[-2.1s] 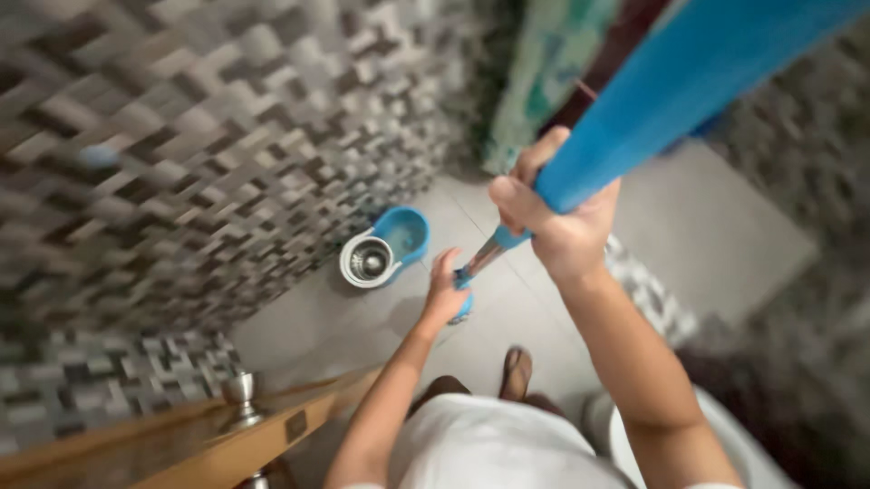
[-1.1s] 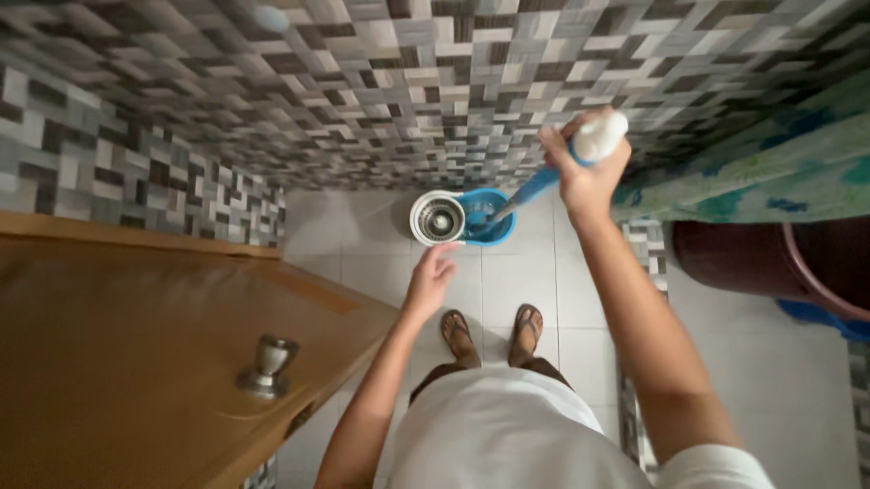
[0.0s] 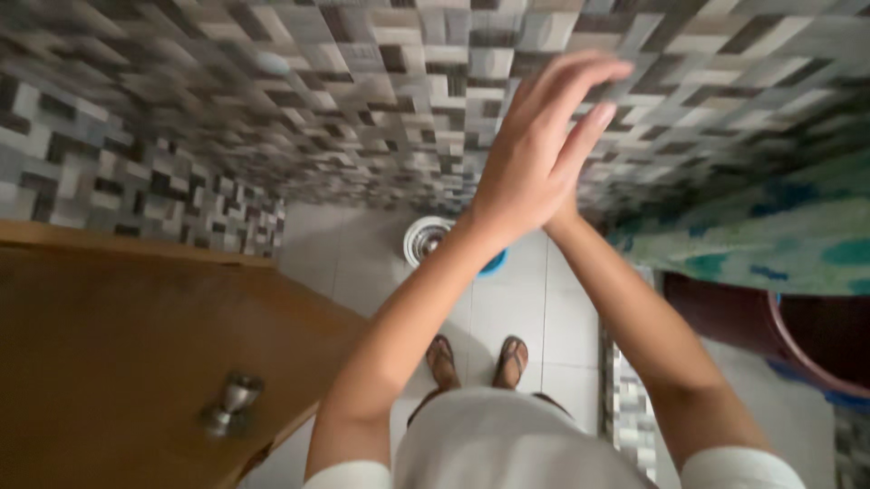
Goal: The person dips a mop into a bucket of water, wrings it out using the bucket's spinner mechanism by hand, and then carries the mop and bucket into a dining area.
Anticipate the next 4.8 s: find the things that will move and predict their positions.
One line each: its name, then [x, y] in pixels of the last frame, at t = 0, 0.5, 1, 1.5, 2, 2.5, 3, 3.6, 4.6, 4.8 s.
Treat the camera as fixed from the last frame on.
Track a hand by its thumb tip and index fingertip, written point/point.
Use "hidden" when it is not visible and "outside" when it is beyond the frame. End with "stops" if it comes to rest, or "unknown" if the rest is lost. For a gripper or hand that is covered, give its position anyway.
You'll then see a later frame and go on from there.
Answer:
left hand: [601, 121]/[612, 85] [601, 196]/[594, 153] [564, 252]/[552, 228] [547, 282]/[534, 265] [535, 287]/[518, 275] [607, 180]/[597, 146] [581, 255]/[574, 234] [544, 284]/[537, 267] [596, 204]/[592, 164] [615, 190]/[605, 162]
right hand: [529, 148]/[523, 132] [501, 221]/[498, 200] [487, 268]/[493, 236] [470, 303]/[470, 275] [497, 266]/[482, 254] [519, 209]/[515, 175] [501, 267]/[499, 246] [482, 288]/[479, 268] [516, 235]/[521, 197] [529, 226]/[523, 191]

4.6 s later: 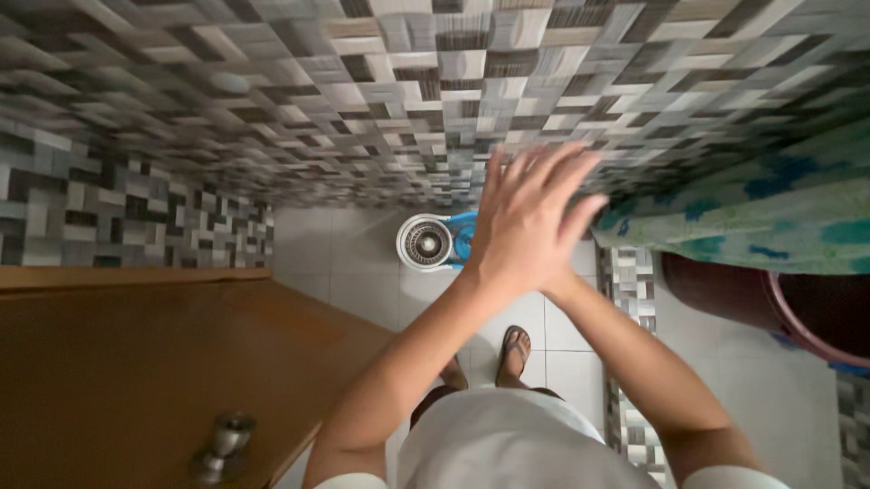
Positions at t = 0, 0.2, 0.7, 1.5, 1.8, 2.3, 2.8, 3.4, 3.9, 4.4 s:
left hand: [586, 214]/[579, 171] [604, 202]/[593, 172] [572, 258]/[562, 240] [533, 276]/[523, 263] [531, 277]/[509, 269] [594, 215]/[587, 168] [569, 256]/[558, 237] [544, 265]/[534, 255] [535, 273]/[523, 268] [558, 233]/[545, 194]
right hand: [507, 239]/[510, 199] [519, 232]/[511, 195] [536, 261]/[513, 240] [527, 266]/[498, 250] [502, 260]/[476, 242] [521, 221]/[506, 184] [546, 251]/[518, 238] [514, 271]/[493, 260] [512, 270]/[487, 259] [485, 259]/[494, 220]

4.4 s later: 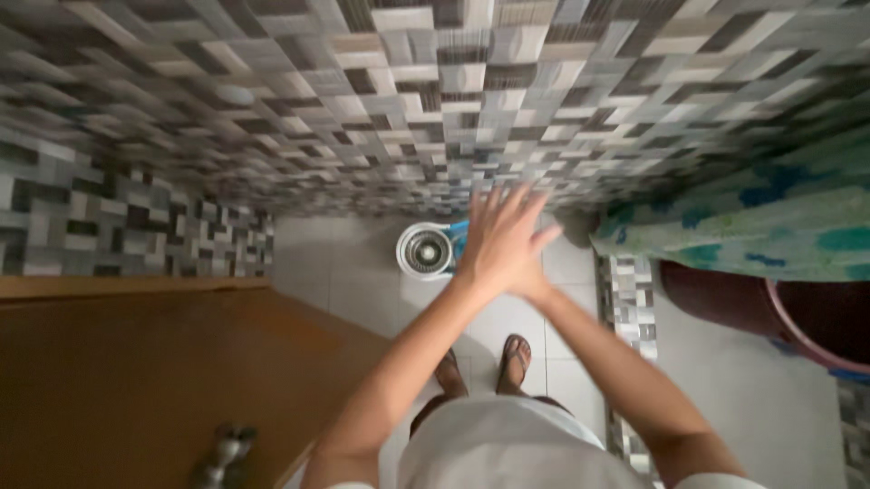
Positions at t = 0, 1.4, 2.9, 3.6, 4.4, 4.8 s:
left hand: [555, 230]/[542, 191] [546, 279]/[534, 265] [575, 254]/[560, 213] [544, 278]/[532, 256] [523, 281]/[511, 268] [602, 224]/[593, 180]
right hand: [482, 257]/[491, 218] [473, 300]/[469, 279] [472, 271]/[479, 234] [465, 301]/[467, 275] [473, 290]/[474, 271] [494, 271]/[486, 243]

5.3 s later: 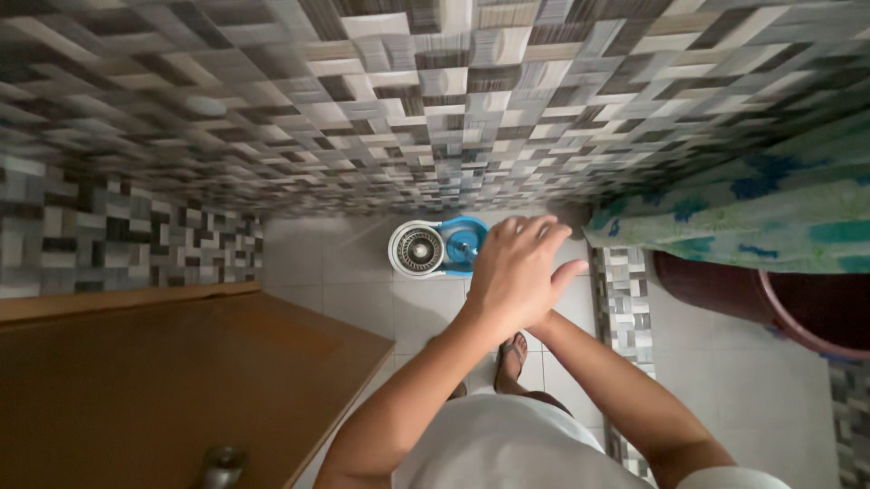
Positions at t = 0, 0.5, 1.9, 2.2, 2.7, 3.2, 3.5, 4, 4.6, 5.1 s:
left hand: [579, 266]/[563, 231] [549, 271]/[538, 249] [591, 224]/[569, 194] [575, 251]/[556, 228] [548, 260]/[535, 243] [530, 267]/[517, 254] [525, 272]/[510, 260] [611, 237]/[597, 186] [575, 270]/[556, 245] [555, 290]/[545, 273]
right hand: [477, 290]/[472, 265] [472, 300]/[467, 277] [482, 262]/[478, 226] [474, 279]/[475, 245] [470, 289]/[469, 261] [483, 266]/[487, 252] [472, 271]/[465, 252] [489, 271]/[495, 217] [477, 300]/[483, 262] [475, 313]/[478, 284]

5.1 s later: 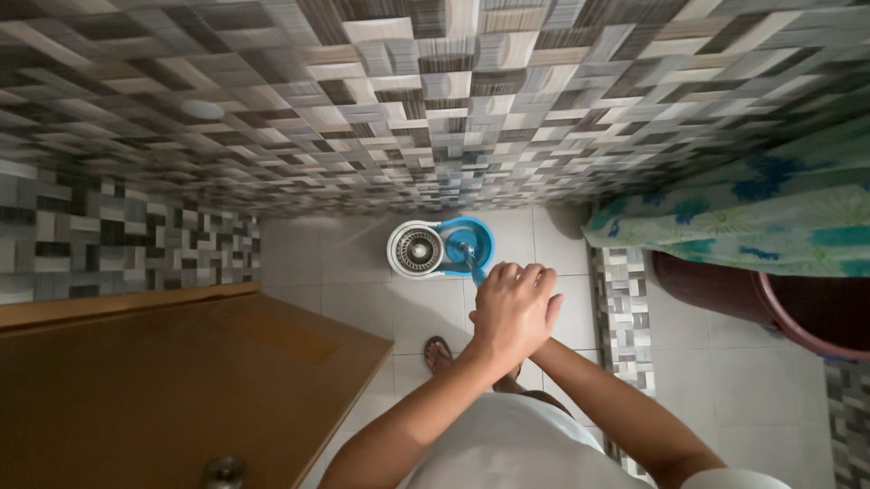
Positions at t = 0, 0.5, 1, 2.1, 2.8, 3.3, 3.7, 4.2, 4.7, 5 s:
blue spin mop: [474, 268] [468, 253] [462, 247] [466, 253] [467, 256] [462, 242] [463, 264] [467, 255] stops
left hand: [558, 298]/[547, 281] [529, 290]/[520, 278] [518, 272]/[504, 259] [561, 289]/[548, 267] [526, 300]/[513, 286] [518, 266]/[500, 258] [599, 242]/[569, 221] [570, 279]/[557, 251] [550, 282]/[540, 262] [536, 282]/[525, 265]
right hand: [475, 318]/[477, 288] [468, 302]/[471, 280] [462, 297]/[462, 260] [474, 304]/[474, 274] [467, 299]/[471, 280] [466, 288]/[472, 247] [489, 280]/[493, 229] [478, 298]/[479, 262] [472, 301]/[469, 275] [470, 291]/[465, 268]

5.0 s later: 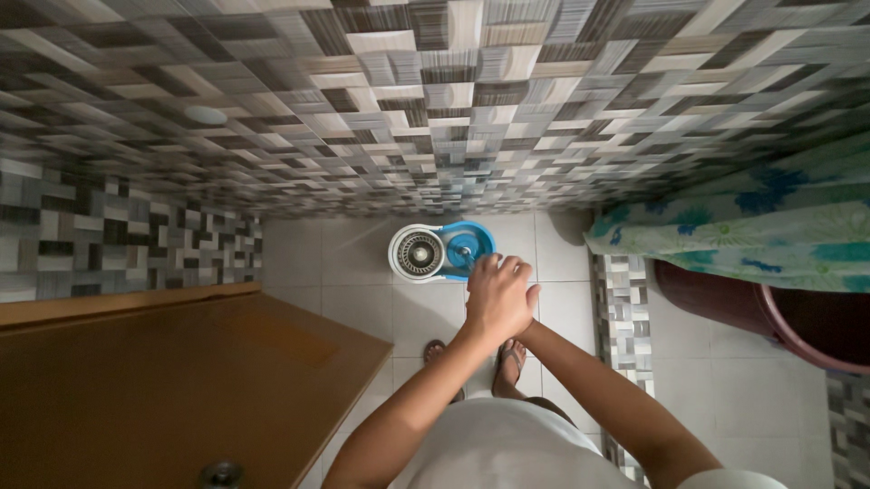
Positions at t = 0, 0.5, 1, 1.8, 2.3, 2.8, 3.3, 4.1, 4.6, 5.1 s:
blue spin mop: [468, 254] [466, 255] [466, 267] [469, 257] [466, 255] [466, 255] [464, 271] [470, 260] stops
left hand: [536, 290]/[525, 273] [522, 284]/[506, 274] [611, 251]/[590, 207] [551, 293]/[537, 273] [525, 290]/[513, 276] [517, 285]/[503, 273] [604, 243]/[571, 211] [549, 300]/[535, 282] [523, 309]/[513, 290] [519, 299]/[507, 281]
right hand: [470, 297]/[466, 274] [469, 288]/[473, 257] [498, 258]/[486, 225] [472, 311]/[467, 286] [500, 272]/[486, 261] [461, 301]/[469, 259] [485, 290]/[493, 235] [459, 320]/[463, 288] [458, 319]/[461, 289] [461, 303]/[462, 273]

